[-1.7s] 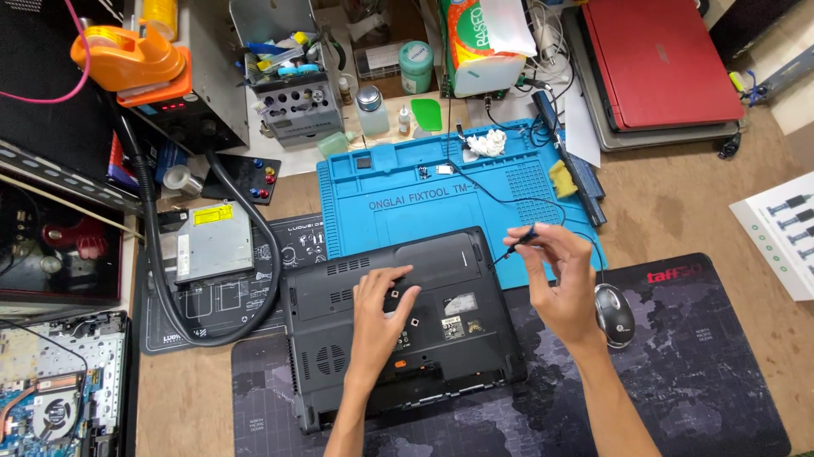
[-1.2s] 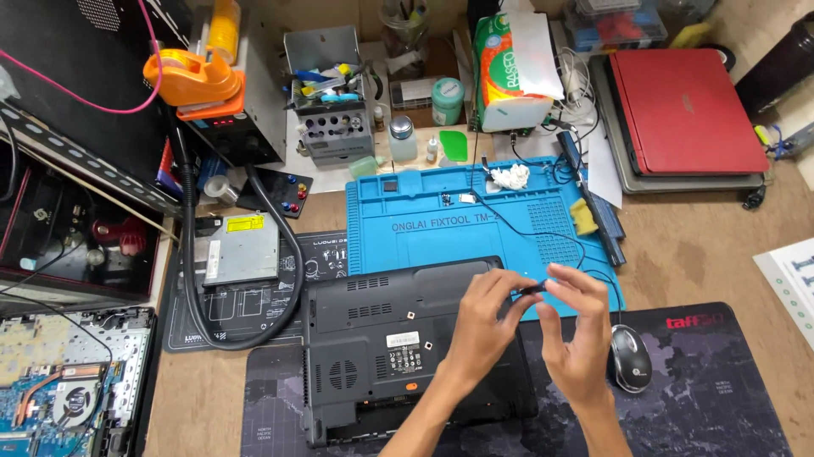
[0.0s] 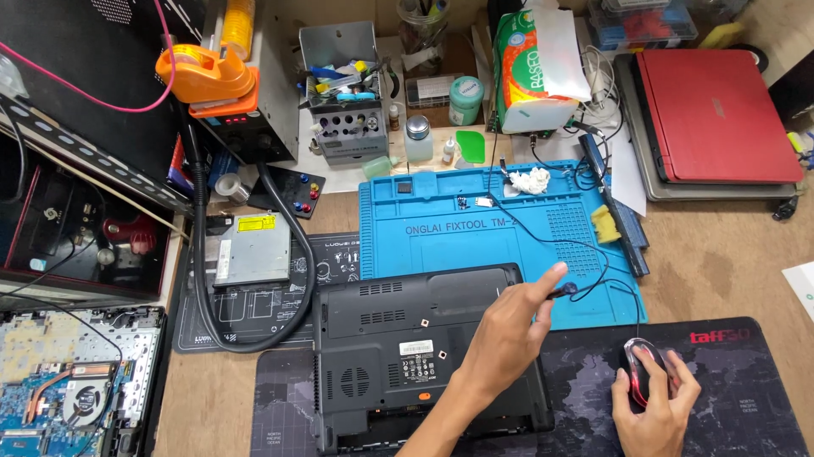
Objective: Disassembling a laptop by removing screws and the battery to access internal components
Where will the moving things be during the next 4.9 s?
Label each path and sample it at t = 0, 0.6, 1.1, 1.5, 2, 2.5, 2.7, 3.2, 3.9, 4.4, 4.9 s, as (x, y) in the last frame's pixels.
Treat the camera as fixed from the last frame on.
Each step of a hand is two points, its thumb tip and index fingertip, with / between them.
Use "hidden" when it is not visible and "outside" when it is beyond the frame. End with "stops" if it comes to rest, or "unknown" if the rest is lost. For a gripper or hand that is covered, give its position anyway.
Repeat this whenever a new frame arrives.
small dark screwdriver: (561, 292) (535, 300) (529, 300) (524, 300) (518, 300) hidden hidden hidden hidden hidden hidden
left hand: (552, 311)/(557, 270) (544, 313)/(570, 283) (546, 310)/(567, 285) (559, 308)/(560, 286) (545, 299)/(552, 280) (533, 308)/(566, 287) (563, 312)/(564, 287) (550, 301)/(563, 279) (528, 305)/(564, 282) (531, 306)/(566, 285) (562, 310)/(567, 290)

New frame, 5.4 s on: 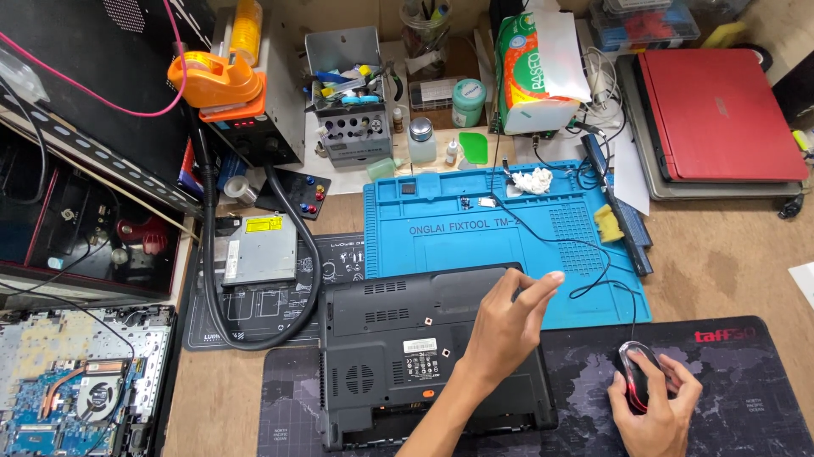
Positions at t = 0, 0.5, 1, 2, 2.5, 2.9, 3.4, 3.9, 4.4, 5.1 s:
left hand: (551, 295)/(557, 274) (548, 296)/(553, 273) (543, 307)/(577, 285) (540, 308)/(578, 287) (537, 306)/(570, 284) (550, 306)/(567, 285) stops

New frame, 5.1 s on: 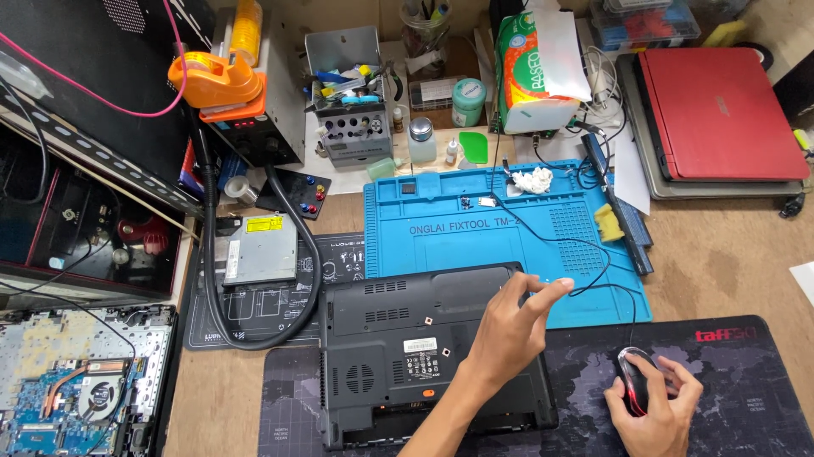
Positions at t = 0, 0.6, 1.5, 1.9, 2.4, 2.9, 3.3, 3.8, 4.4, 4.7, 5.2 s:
small dark screwdriver: (527, 294) hidden hidden hidden (528, 295) (533, 292) (537, 290) (543, 287) (540, 294) (550, 296) (550, 291)
left hand: (551, 301)/(565, 283) (532, 308)/(566, 289) (553, 300)/(561, 285) (533, 302)/(557, 291) (562, 305)/(568, 287) (549, 296)/(552, 274) (530, 309)/(571, 281) (531, 302)/(531, 242) (500, 314)/(496, 284) stops
right hand: (621, 383)/(630, 358) (621, 384)/(631, 358) (621, 383)/(631, 358) (623, 379)/(635, 356) (622, 379)/(637, 356) (620, 371)/(651, 359) (584, 333)/(609, 314) (546, 300)/(561, 286) (526, 296)/(556, 291) (545, 290)/(573, 289) (563, 285)/(572, 281)

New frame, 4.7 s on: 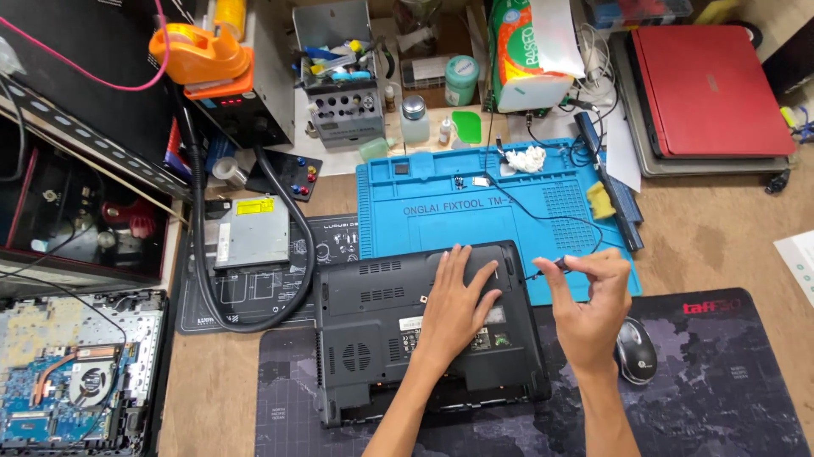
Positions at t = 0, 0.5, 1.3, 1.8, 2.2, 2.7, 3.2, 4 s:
small dark screwdriver: (548, 269) (549, 264) (546, 262) (545, 258) (535, 246) (397, 194) (299, 120) hidden
left hand: (498, 291)/(494, 264) (499, 292)/(496, 264) (490, 336)/(493, 299) (330, 268)/(339, 251) (325, 268)/(337, 253) stops
right hand: (544, 264)/(571, 262) (562, 258)/(571, 253) (555, 260)/(574, 250) (553, 253)/(577, 241) (545, 236)/(560, 223) (400, 186)/(397, 175) (297, 127)/(302, 129) (382, 253)/(373, 236)

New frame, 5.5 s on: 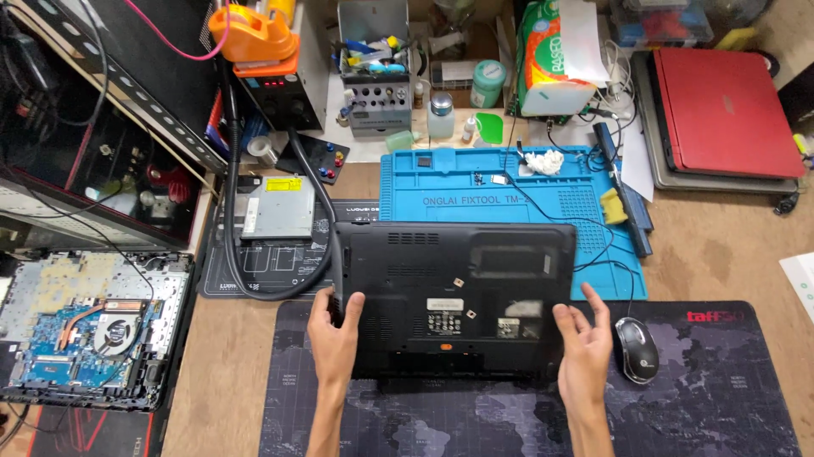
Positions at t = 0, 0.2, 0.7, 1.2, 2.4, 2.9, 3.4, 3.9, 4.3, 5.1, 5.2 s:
black laptop: (452, 302) (465, 295) (477, 299) (477, 329) (451, 342) (479, 302) (479, 303) (483, 307) (480, 309) (482, 314) (482, 315)
small flat black pry tool: (424, 161) (424, 161) (424, 161) (424, 161) (410, 173) (395, 245) (327, 262) (323, 267) (325, 274) stops
left hand: (357, 294)/(350, 295) (346, 288)/(347, 291) (321, 300)/(342, 295) (314, 348)/(335, 317) (308, 388)/(331, 337) (322, 285)/(340, 287) (321, 293)/(343, 281) (320, 296)/(340, 277) (317, 301)/(340, 285) (315, 308)/(340, 293) (313, 310)/(340, 294)
right hand: (559, 308)/(586, 285) (582, 313)/(593, 295) (660, 318)/(623, 271) (471, 186)/(470, 184) (415, 171)/(422, 180) (412, 265)/(397, 239) (341, 272)/(335, 262) (334, 278)/(330, 270) (335, 284)/(336, 276) (335, 286)/(345, 289) (334, 288)/(342, 289)

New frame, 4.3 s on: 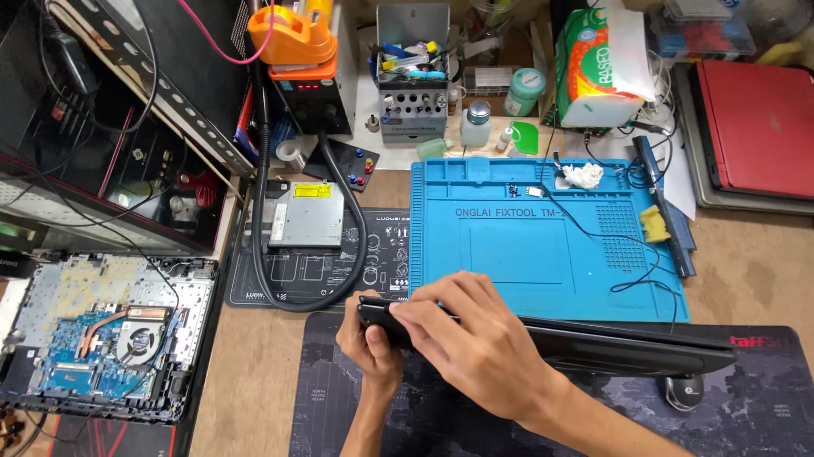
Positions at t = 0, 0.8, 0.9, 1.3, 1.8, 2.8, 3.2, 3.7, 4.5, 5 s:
small flat black pry tool: (389, 308) (392, 313) (391, 315) (391, 320) (396, 327) hidden hidden hidden hidden hidden
right hand: (400, 320)/(402, 311) (399, 322)/(411, 326) (399, 324)/(409, 326) (400, 327)/(407, 326) (402, 332)/(419, 341) (408, 344)/(404, 321) (428, 339)/(402, 317) (417, 351)/(405, 329) (412, 353)/(397, 336) (414, 346)/(399, 330)

